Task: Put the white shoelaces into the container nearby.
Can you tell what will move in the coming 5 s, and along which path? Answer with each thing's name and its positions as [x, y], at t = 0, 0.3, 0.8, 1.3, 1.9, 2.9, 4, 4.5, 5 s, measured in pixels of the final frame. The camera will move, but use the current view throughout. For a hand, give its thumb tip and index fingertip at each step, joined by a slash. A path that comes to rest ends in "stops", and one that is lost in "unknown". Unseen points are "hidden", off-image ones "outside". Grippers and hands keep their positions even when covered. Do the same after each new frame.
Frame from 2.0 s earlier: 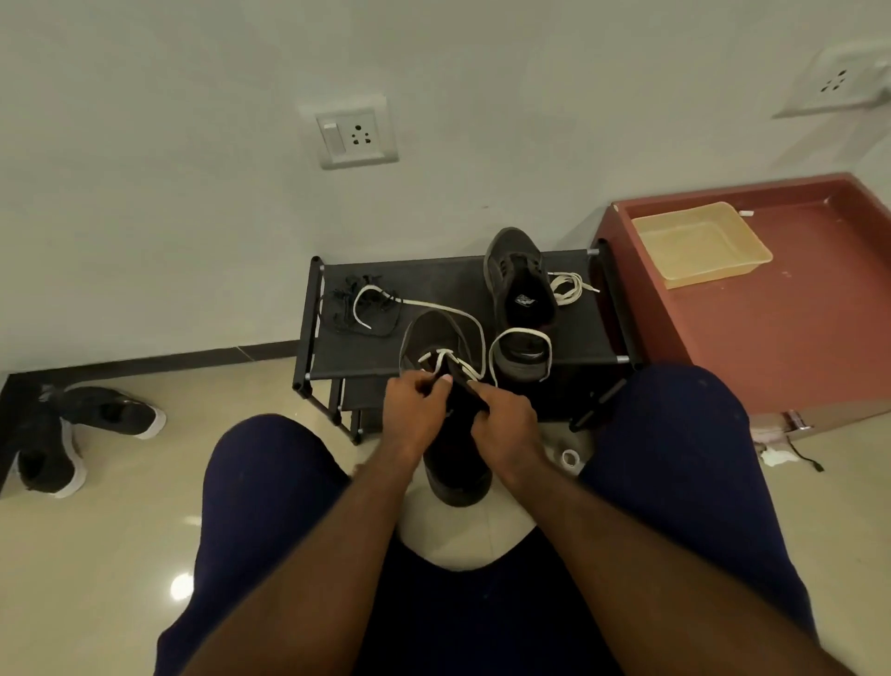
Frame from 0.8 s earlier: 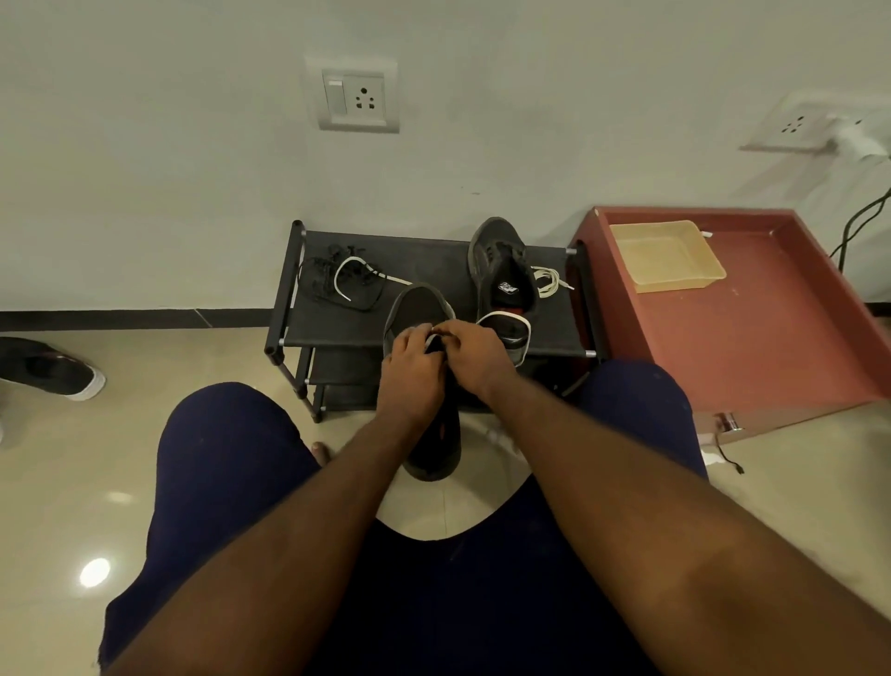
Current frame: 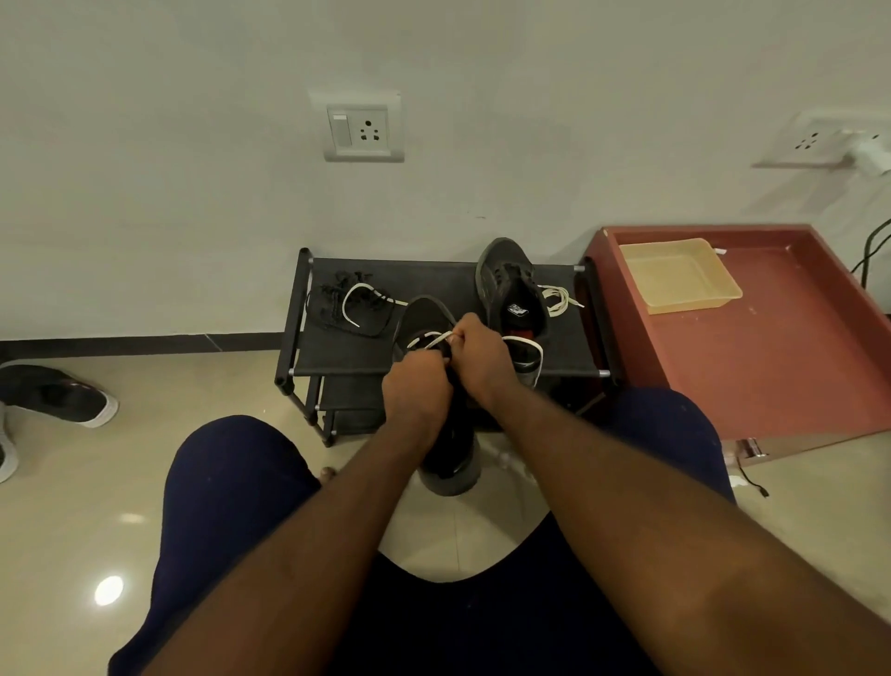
black sneaker: [437, 390] [436, 350] stops
white shoelace: [439, 339] [449, 330] [445, 316] [441, 333] [443, 325] [419, 315] [430, 307] stops
left hand: [437, 359]/[433, 371] [447, 352]/[444, 361] [460, 377]/[445, 365] [457, 373]/[450, 366] [461, 382]/[447, 359] [459, 392]/[445, 372] stops
right hand: [457, 335]/[458, 341] [473, 333]/[472, 339] [463, 304]/[463, 312] [457, 329]/[456, 335] [460, 331]/[457, 336] [452, 317]/[454, 324] [458, 234]/[454, 236] [446, 339]/[455, 340] [455, 237]/[453, 240]

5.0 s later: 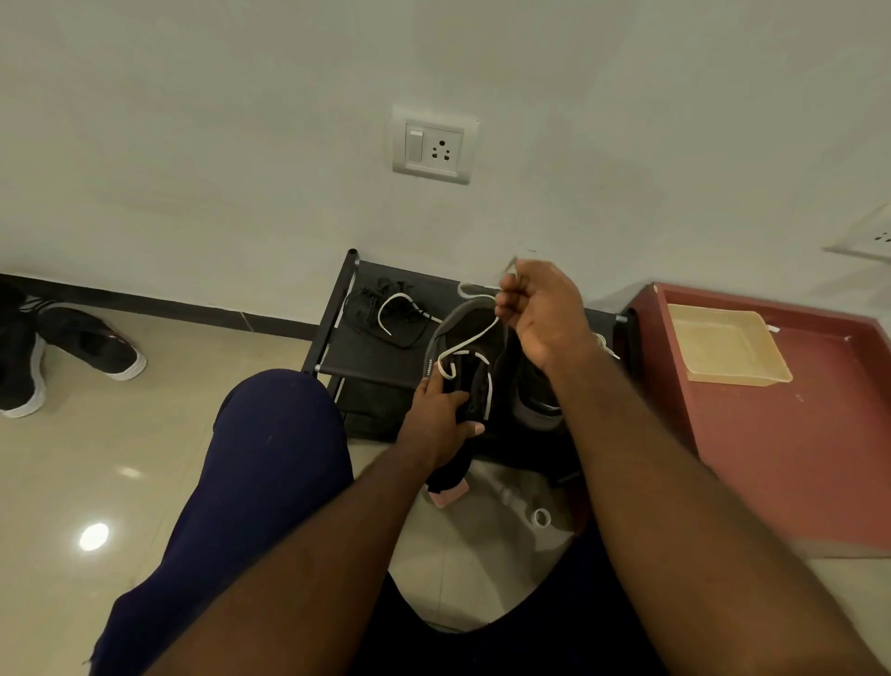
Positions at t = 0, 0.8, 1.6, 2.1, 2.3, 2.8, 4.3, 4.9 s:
white shoelace: [471, 339] [440, 349] [438, 346] [442, 352] [435, 353] [447, 347] [466, 340] [444, 354]
right hand: [508, 269]/[505, 272] [479, 356]/[471, 349] [471, 340]/[468, 330] [480, 340]/[466, 321] [456, 345]/[450, 324] [485, 312]/[477, 312] [478, 281]/[456, 295] [470, 341]/[455, 318]

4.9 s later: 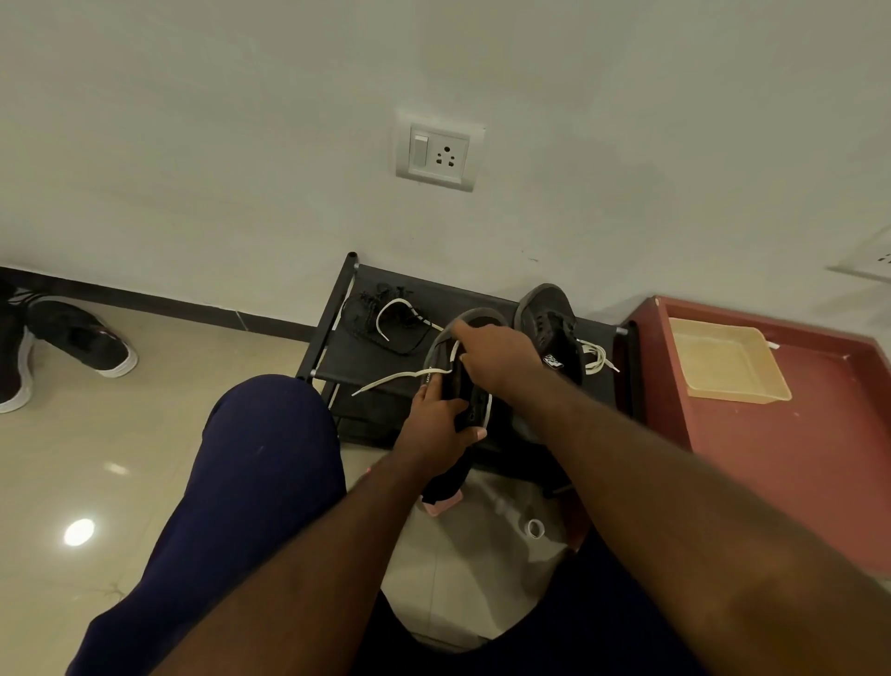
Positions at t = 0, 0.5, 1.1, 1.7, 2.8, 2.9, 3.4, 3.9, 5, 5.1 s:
white shoelace: [443, 364] [453, 352] [443, 372] [502, 340] [449, 355] [447, 354] [453, 355] [476, 343] [468, 339] [456, 343]
left hand: [482, 431]/[467, 414] [482, 431]/[468, 412] [483, 433]/[468, 413] [482, 429]/[466, 404] [468, 424]/[465, 413] [470, 423]/[466, 413] [470, 423]/[464, 413] [472, 418]/[465, 414] stops
right hand: [470, 351]/[455, 327] [481, 314]/[481, 328] [463, 355]/[458, 340] [533, 269]/[522, 268] [488, 334]/[490, 354] [514, 311]/[512, 328] [520, 306]/[517, 319] [513, 292]/[514, 293] [500, 333]/[491, 340] [485, 364]/[488, 369]

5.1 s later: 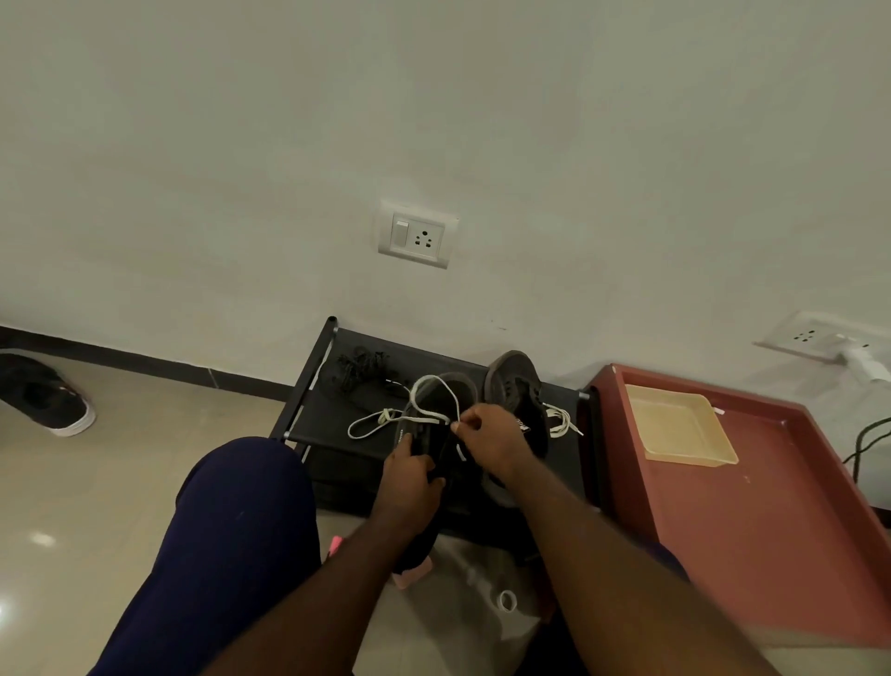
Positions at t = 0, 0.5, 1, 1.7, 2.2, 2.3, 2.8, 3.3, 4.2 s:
black sneaker: [432, 449] [427, 445] [429, 445] [430, 447] [437, 446] [439, 451] [447, 471] stops
white shoelace: [429, 407] [418, 392] [423, 403] [442, 401] [481, 420] [492, 419] [505, 420] [529, 420] [508, 437]
left hand: [440, 478]/[435, 473] [439, 473]/[430, 471] [440, 476]/[430, 472] [440, 469]/[428, 466] [462, 417]/[446, 416] [469, 425]/[450, 419] [488, 398]/[497, 396] [514, 411]/[514, 418] [498, 423]/[496, 426]
right hand: [456, 427]/[459, 432] [471, 375]/[470, 381] [462, 422]/[467, 438] [521, 344]/[528, 348] [520, 425]/[507, 430] [526, 425]/[513, 442] [531, 432]/[525, 470] [556, 396]/[538, 419] [523, 390]/[505, 432]

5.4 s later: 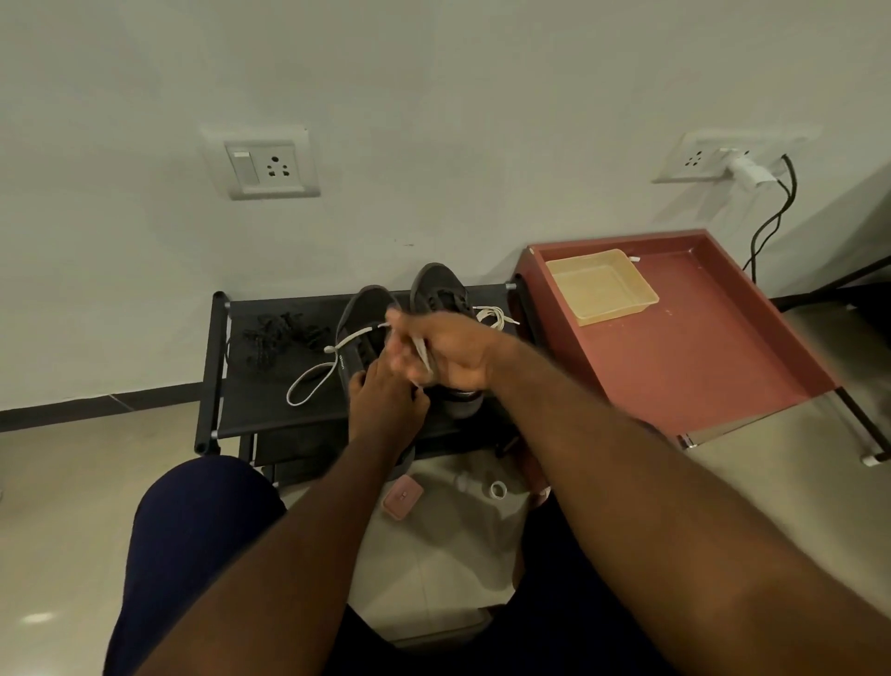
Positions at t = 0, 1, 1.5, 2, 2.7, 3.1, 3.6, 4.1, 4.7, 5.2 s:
black sneaker: [373, 362] [384, 363] [382, 366] [382, 379] [346, 370] [355, 355] stops
white shoelace: [415, 348] [420, 299] [422, 284] [405, 316] [454, 327] [465, 336] [486, 336] [525, 351] [544, 367] [589, 355]
left hand: [421, 388]/[412, 354] [426, 400]/[415, 366] [426, 401]/[417, 368] [429, 408]/[425, 385] [400, 362]/[400, 334] [419, 305]/[421, 313] [477, 310]/[472, 330] [521, 321]/[540, 341] [527, 307]/[544, 319] [591, 356]/[596, 365]
right hand: [389, 308]/[383, 337] [426, 309]/[427, 275] [404, 262]/[402, 252] [385, 287]/[368, 294] [437, 315]/[440, 338] [449, 323]/[441, 333] [488, 307]/[469, 338] [527, 301]/[536, 342] [546, 335]/[538, 346] [611, 332]/[600, 326]

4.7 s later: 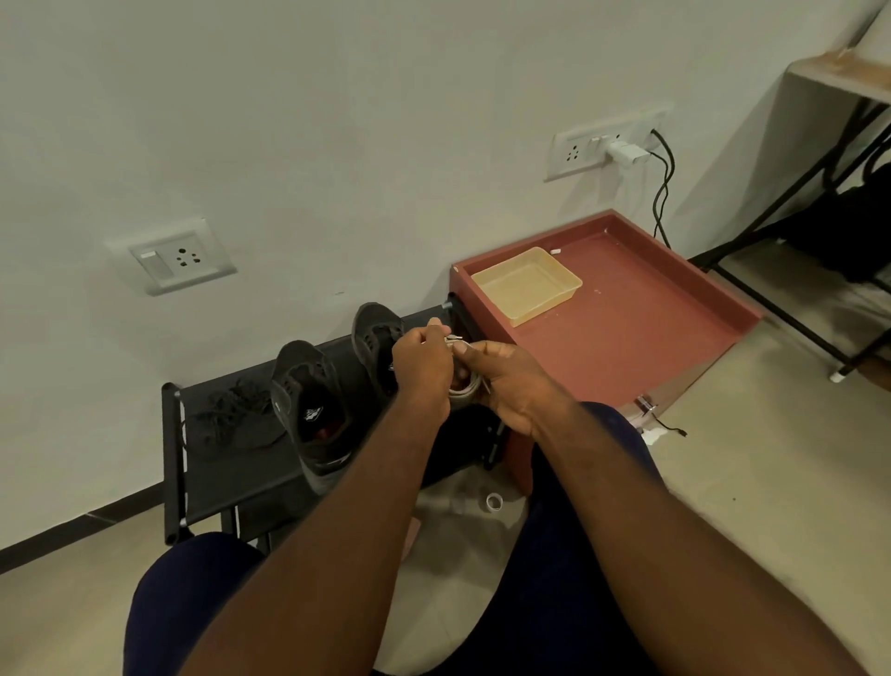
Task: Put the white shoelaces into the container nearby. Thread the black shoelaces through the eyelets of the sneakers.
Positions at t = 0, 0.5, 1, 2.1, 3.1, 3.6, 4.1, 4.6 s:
white shoelace: [462, 374] [507, 352] [473, 358] [434, 343] [515, 244] [506, 283] [492, 279] [489, 270]
white shoelace: [432, 339] [432, 339] [432, 339] hidden [514, 253] [506, 292] [493, 286] [492, 276]
left hand: [436, 324]/[453, 331] [505, 353]/[513, 359] [456, 354]/[458, 362] [432, 332]/[429, 335] [505, 257]/[504, 258] [491, 272]/[482, 275] [474, 274]/[468, 275] [421, 306]/[417, 316]
right hand: [454, 345]/[448, 357] [518, 327]/[507, 324] [474, 360]/[472, 354] [449, 337]/[449, 335] [514, 250]/[515, 253] [505, 278]/[513, 288] [507, 283]/[508, 292] [430, 312]/[421, 313]

